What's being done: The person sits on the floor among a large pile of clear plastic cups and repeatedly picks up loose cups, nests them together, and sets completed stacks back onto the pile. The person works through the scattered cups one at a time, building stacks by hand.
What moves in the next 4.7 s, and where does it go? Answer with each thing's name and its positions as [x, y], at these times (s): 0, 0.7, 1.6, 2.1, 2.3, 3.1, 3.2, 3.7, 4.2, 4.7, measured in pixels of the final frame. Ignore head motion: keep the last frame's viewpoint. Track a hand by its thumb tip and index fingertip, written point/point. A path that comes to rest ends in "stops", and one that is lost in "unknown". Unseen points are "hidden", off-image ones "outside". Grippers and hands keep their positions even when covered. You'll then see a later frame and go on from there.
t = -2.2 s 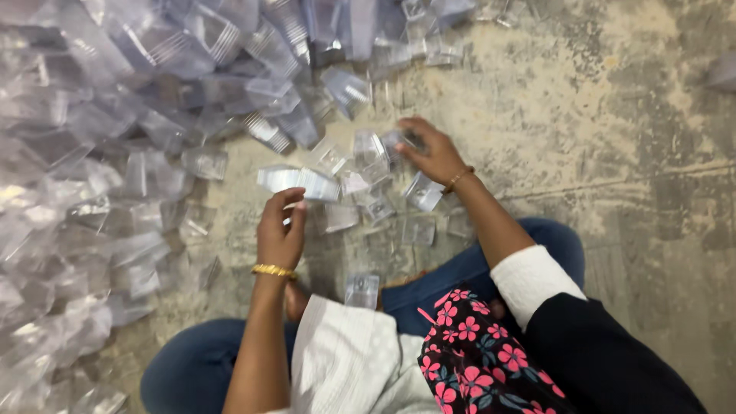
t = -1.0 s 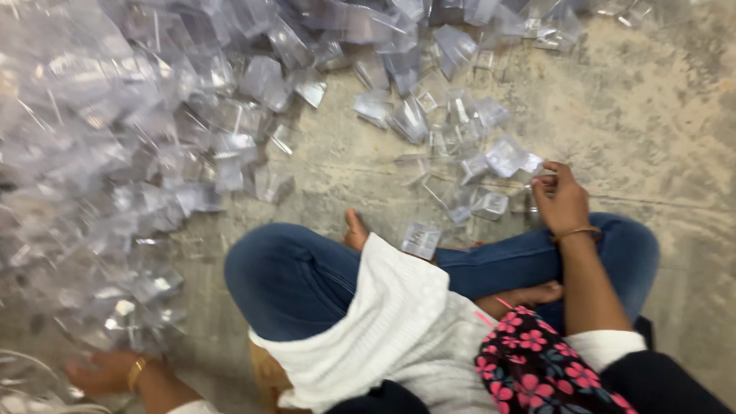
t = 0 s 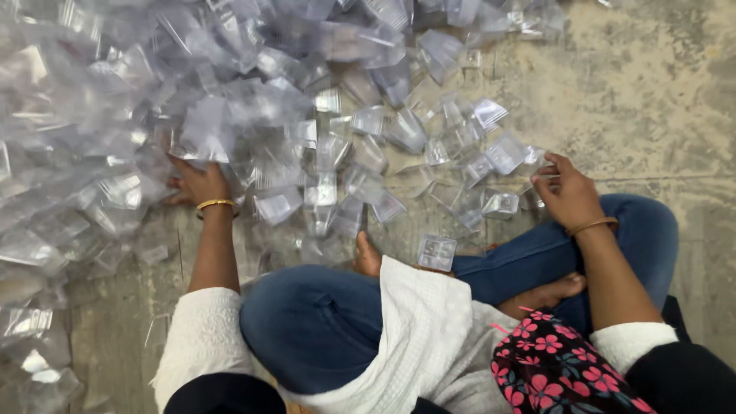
stack of clear plastic cups: hidden hidden hidden hidden hidden hidden hidden hidden [389, 174] [412, 184]
left hand: [218, 147]/[160, 139] [352, 96]/[329, 67] [301, 227]/[309, 178] [371, 138]/[349, 96] [316, 130]/[287, 116] [344, 122]/[326, 137] [335, 101]/[322, 109] [330, 154]/[326, 146] [384, 162]/[379, 145] [399, 151]/[415, 149]
right hand: [535, 181]/[546, 156] [505, 184]/[512, 163] [375, 194]/[343, 175] [420, 139]/[428, 88] [570, 97]/[617, 57] [542, 178]/[547, 156] [517, 194]/[516, 182] [452, 208]/[455, 188] [470, 173]/[469, 171] [468, 181]/[466, 175]

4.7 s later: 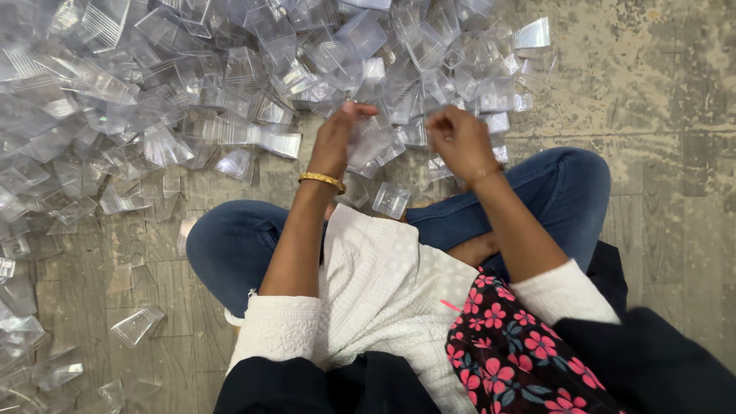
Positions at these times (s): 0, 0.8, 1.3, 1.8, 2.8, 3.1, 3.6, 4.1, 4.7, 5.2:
stack of clear plastic cups: [368, 140] [374, 145] [353, 144] [379, 148] [362, 152] [380, 167] [376, 165] [374, 155] [371, 150] [388, 149]
left hand: [352, 105]/[372, 107] [371, 120]/[382, 119] [345, 115]/[352, 118] [381, 131]/[380, 106] [361, 134]/[358, 112] [381, 134]/[384, 121] [373, 135]/[378, 117] [371, 131]/[368, 106] [369, 124]/[368, 102] [377, 126]/[375, 97]
right hand: [427, 141]/[424, 136] [441, 110]/[435, 102] [438, 41]/[434, 35] [424, 116]/[415, 116] [407, 115]/[407, 100] [434, 125]/[436, 110] [411, 122]/[398, 124] [470, 72]/[466, 58] [409, 37]/[419, 26] [406, 105]/[401, 97]

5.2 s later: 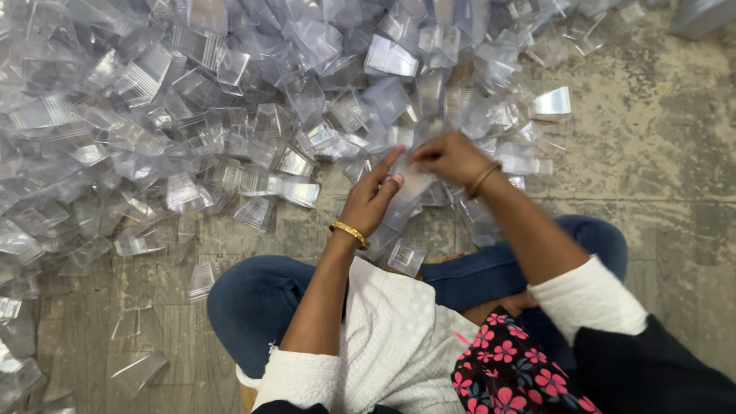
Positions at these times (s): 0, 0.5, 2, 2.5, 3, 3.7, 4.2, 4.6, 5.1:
stack of clear plastic cups: [403, 200] [379, 212] [400, 228] [340, 183] [314, 197] [581, 161] [678, 120] [686, 84] [686, 84]
left hand: [394, 179]/[393, 151] [370, 159]/[367, 157] [388, 171]/[398, 151] [314, 148]/[318, 118] [291, 158]/[307, 128] [297, 160]/[312, 146] [289, 163]/[294, 154] [321, 162]/[322, 155] [348, 175]/[343, 168]
right hand: [422, 157]/[417, 150] [431, 165]/[440, 154] [431, 161]/[421, 158] [374, 222]/[372, 188] [366, 239]/[372, 187] [574, 190]/[582, 152] [713, 111]/[670, 114] [422, 209]/[419, 197] [385, 234]/[376, 226]

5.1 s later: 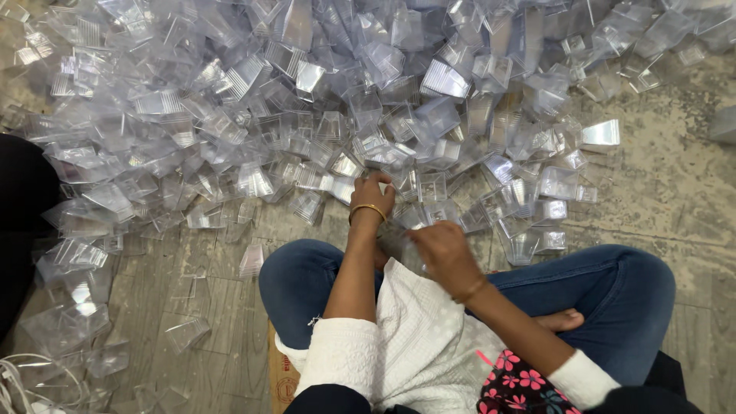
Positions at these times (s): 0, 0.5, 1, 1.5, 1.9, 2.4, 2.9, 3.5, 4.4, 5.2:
stack of clear plastic cups: hidden hidden [420, 206] [418, 190] [420, 186] [425, 194] [366, 157] [384, 173] [427, 216] [408, 208]
left hand: [391, 188]/[386, 181] [398, 183]/[394, 173] [406, 193]/[412, 187] [419, 198]/[418, 174] [428, 203]/[416, 170] [437, 220]/[433, 166] [372, 148]/[365, 135] [387, 151]/[379, 158] [422, 175]/[446, 184] [403, 174]/[413, 176]
right hand: [421, 244]/[413, 235] [436, 231]/[442, 214] [435, 224]/[433, 203] [437, 211]/[438, 182] [444, 211]/[441, 192] [451, 205]/[448, 183] [465, 267]/[464, 248] [469, 261]/[481, 251] [498, 226]/[494, 211] [485, 220]/[487, 207]

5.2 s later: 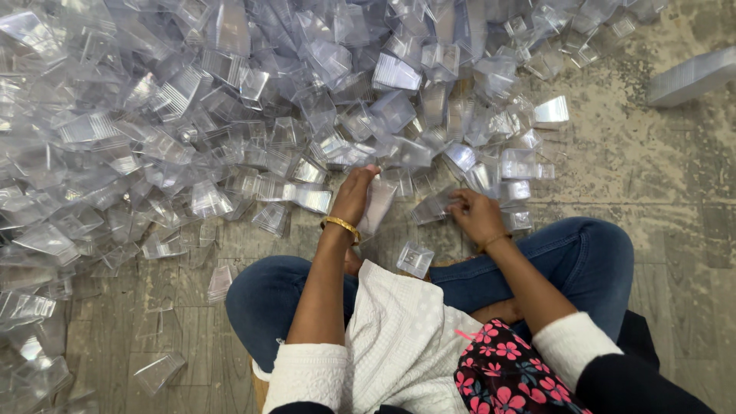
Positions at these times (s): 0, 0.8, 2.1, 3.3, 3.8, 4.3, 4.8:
stack of clear plastic cups: [376, 205] [390, 218] [357, 199] [349, 208] [361, 214] stops
left hand: [367, 171]/[378, 172] [398, 191]/[398, 170] [353, 176]/[354, 161] [351, 174]/[350, 167] [362, 193]/[370, 168] [369, 190]/[366, 168] [373, 180]/[366, 172]
right hand: [453, 207]/[453, 193] [428, 179]/[417, 171] [441, 181]/[443, 180] [413, 158]/[410, 157] [389, 183]/[380, 184] [406, 170]/[402, 170] [438, 211]/[443, 203]

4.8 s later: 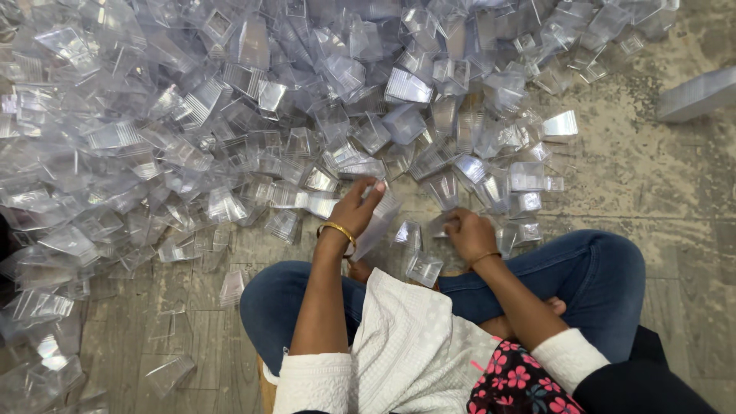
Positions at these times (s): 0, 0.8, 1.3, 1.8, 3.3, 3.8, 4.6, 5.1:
stack of clear plastic cups: [375, 223] [388, 215] [387, 219] [393, 221] [384, 180] [375, 189] [397, 208] [389, 196]
left hand: [383, 190]/[376, 182] [383, 180]/[393, 176] [387, 185]/[395, 179] [394, 186]/[403, 180] [347, 161]/[348, 137] [341, 159]/[360, 138] [395, 178]/[397, 176] [356, 162]/[382, 154]
right hand: [446, 221]/[452, 214] [520, 152]/[521, 144] [483, 167]/[486, 144] [540, 149]/[541, 138] [387, 231]/[410, 188] [400, 223]/[401, 193] [441, 184]/[429, 165] [406, 235]/[407, 190]

